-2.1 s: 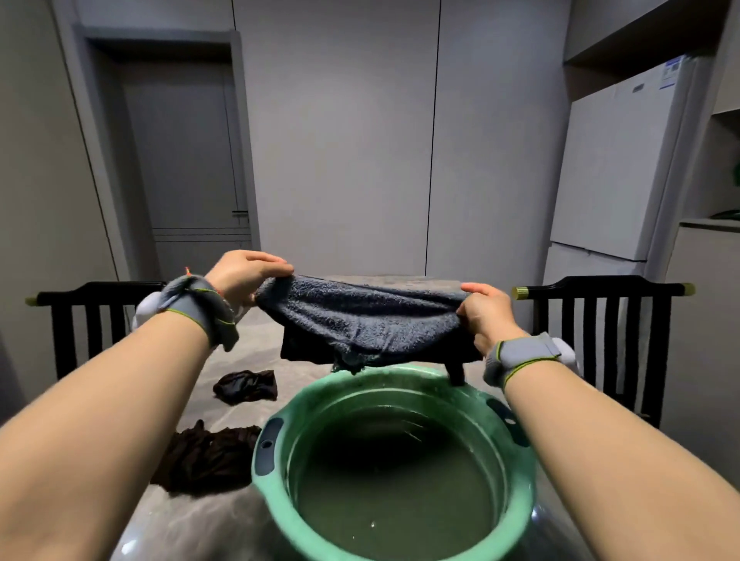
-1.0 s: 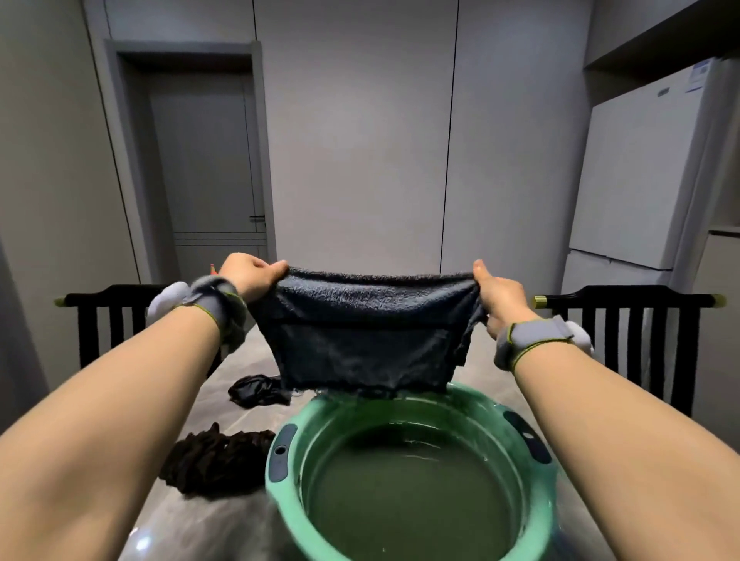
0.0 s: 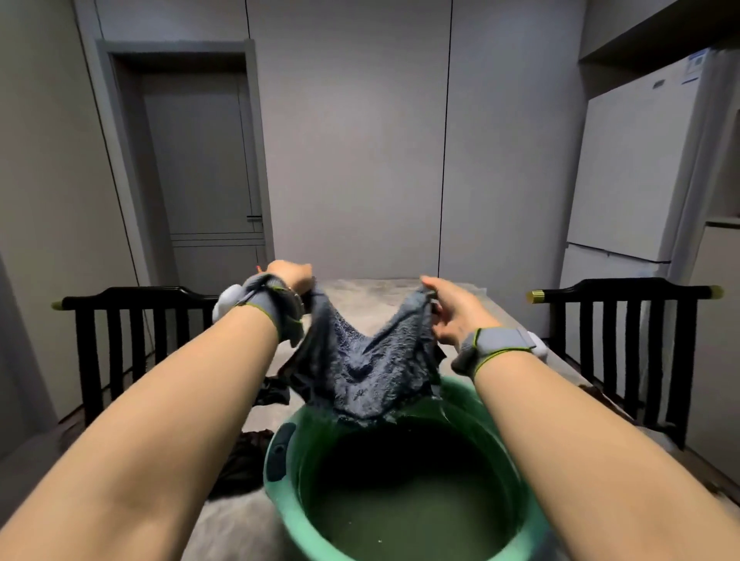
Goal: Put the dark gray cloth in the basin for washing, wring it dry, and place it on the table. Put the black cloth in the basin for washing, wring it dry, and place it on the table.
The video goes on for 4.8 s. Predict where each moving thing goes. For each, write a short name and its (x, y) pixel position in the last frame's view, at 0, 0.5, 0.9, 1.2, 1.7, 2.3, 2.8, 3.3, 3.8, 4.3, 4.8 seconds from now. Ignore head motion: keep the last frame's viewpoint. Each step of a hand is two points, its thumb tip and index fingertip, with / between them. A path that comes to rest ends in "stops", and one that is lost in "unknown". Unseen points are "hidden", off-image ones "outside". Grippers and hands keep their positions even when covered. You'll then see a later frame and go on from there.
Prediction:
dark gray fluffy cloth: (365, 368) (447, 327) (538, 357) (682, 391) (707, 503) (684, 499) stops
brownish-black ragged cloth: (240, 465) (240, 465) (240, 465) (240, 465) (240, 465) (240, 465) (240, 465) (209, 456) (203, 378) (397, 458) (400, 456)
left hand: (308, 266)/(308, 285) (390, 294)/(382, 313) (507, 305)/(510, 309) (641, 354)/(642, 351) (636, 440)/(608, 422) (663, 487)/(640, 438) (366, 356)/(358, 326) (242, 472)/(232, 453) (223, 338)/(228, 353) (382, 417)/(371, 415) (382, 425)/(366, 431)
right hand: (415, 280)/(420, 292) (455, 281)/(442, 283) (575, 324)/(576, 317) (726, 359)/(715, 337) (737, 466)/(734, 459) (690, 461)/(688, 432) (400, 349)/(405, 328) (256, 431)/(261, 423) (244, 390)/(256, 352) unknown

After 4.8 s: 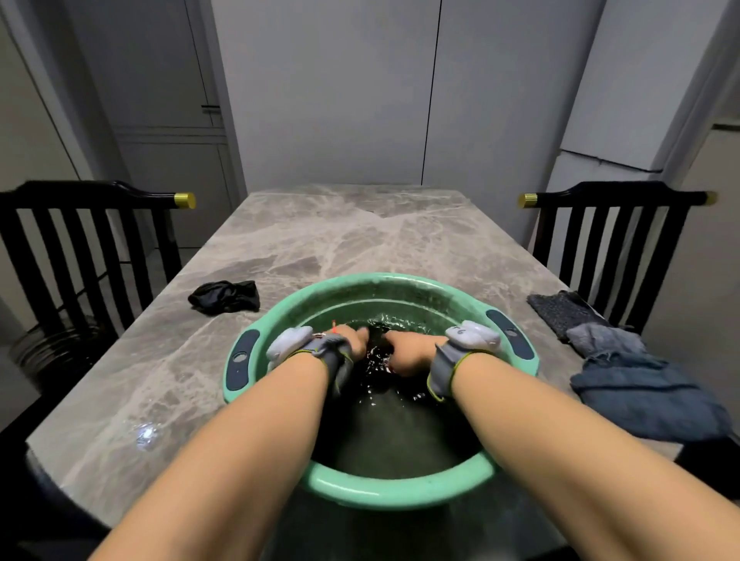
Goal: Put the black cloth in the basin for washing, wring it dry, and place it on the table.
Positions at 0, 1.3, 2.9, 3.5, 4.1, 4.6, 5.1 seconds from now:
brownish-black ragged cloth: (377, 361) (375, 356) (377, 345) (375, 343) (370, 359) (362, 336) (379, 364)
left hand: (359, 330)/(342, 336) (356, 354)/(343, 359) (354, 292)/(355, 309) (368, 293)/(359, 309) (347, 319)/(335, 338) (359, 283)/(378, 297) (382, 362)/(360, 365)
right hand: (381, 361)/(379, 347) (393, 350)/(394, 339) (370, 303)/(370, 302) (376, 294)/(382, 325) (381, 345)/(376, 342) (350, 276)/(368, 282) (404, 368)/(400, 342)

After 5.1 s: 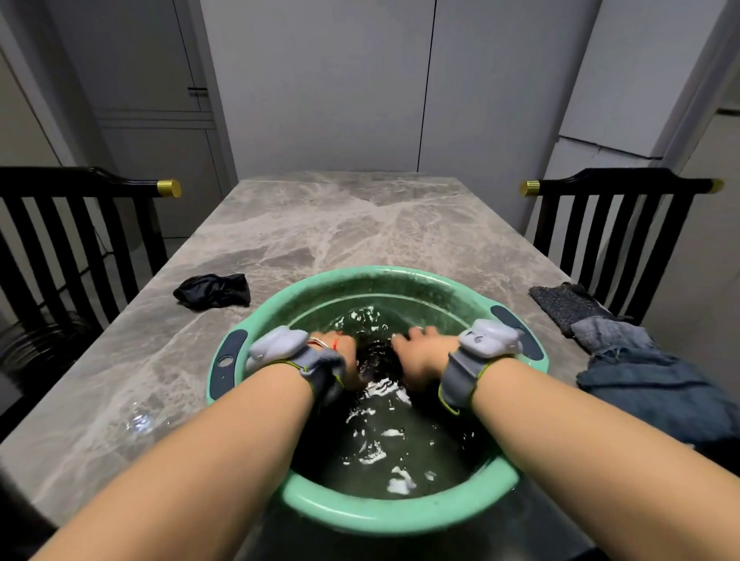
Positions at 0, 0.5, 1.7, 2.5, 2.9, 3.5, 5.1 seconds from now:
brownish-black ragged cloth: (377, 362) (379, 324) (413, 391) (380, 383) (384, 377) (389, 369) (370, 311)
left hand: (380, 360)/(357, 363) (364, 303)/(340, 302) (379, 336)/(362, 349) (340, 323)/(334, 315) unknown
right hand: (404, 366)/(399, 338) (422, 270)/(417, 288) (387, 345)/(386, 351) (405, 320)/(407, 318) unknown

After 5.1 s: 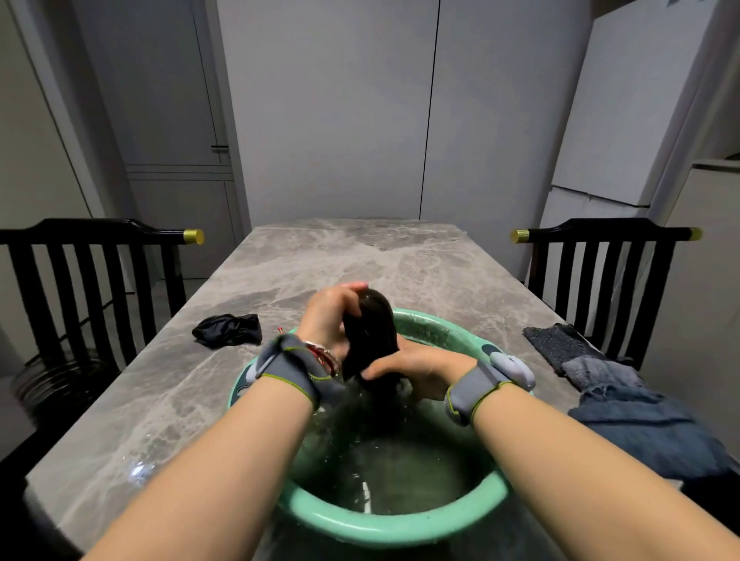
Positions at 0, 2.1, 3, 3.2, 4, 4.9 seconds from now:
brownish-black ragged cloth: (372, 347) (358, 369) (368, 375) (364, 364) (362, 376) (371, 407)
left hand: (359, 315)/(373, 291) (350, 319)/(365, 329) (343, 335)/(339, 351) (342, 315)/(371, 333) (364, 318)/(381, 327) (356, 360)/(341, 377)
right hand: (361, 375)/(353, 349) (341, 315)/(351, 333) (370, 352)/(364, 363) (346, 331)/(366, 332) (352, 313)/(362, 332) (375, 378)/(376, 395)

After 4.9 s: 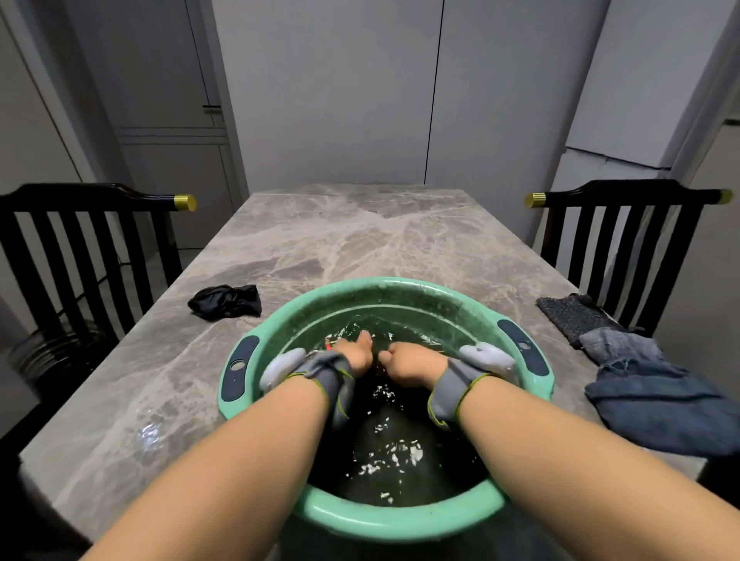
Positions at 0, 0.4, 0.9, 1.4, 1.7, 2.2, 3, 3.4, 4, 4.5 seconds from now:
brownish-black ragged cloth: (377, 382) (362, 313) (374, 350) (380, 376) (391, 360) (382, 362) (362, 334) (378, 341) (385, 353) (389, 292)
left hand: (361, 333)/(345, 350) (358, 285)/(386, 288) (366, 289)/(394, 302) (355, 368)/(347, 367) (365, 322)/(352, 341) (362, 314)/(347, 310) (346, 290)/(363, 306) (369, 292)/(372, 323) (378, 330)/(366, 348) (368, 240)/(343, 247)
right hand: (381, 352)/(382, 369) (328, 301)/(332, 283) (360, 286)/(382, 309) (383, 372)/(391, 356) (395, 343)/(403, 331) (407, 325)/(403, 311) (341, 295)/(361, 306) (390, 291)/(399, 312) (400, 347)/(409, 341) (411, 265)/(409, 269)

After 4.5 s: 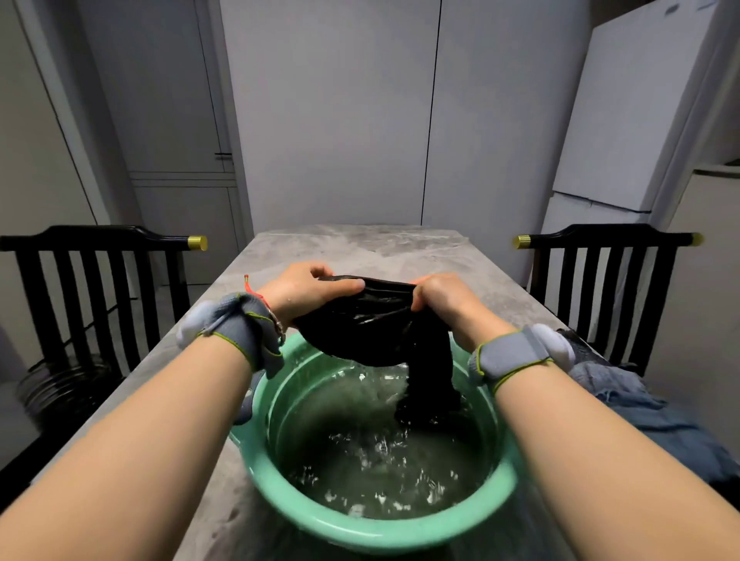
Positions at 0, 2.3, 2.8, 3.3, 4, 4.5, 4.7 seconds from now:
brownish-black ragged cloth: (384, 326) (374, 405) (382, 373) (385, 422) (364, 301) (383, 417) (374, 372)
right hand: (403, 302)/(401, 305) (373, 300)/(368, 330) (389, 315)/(399, 339) (403, 407)/(406, 406) (439, 269)/(430, 258) (385, 452)/(385, 427) (362, 392)/(352, 352)

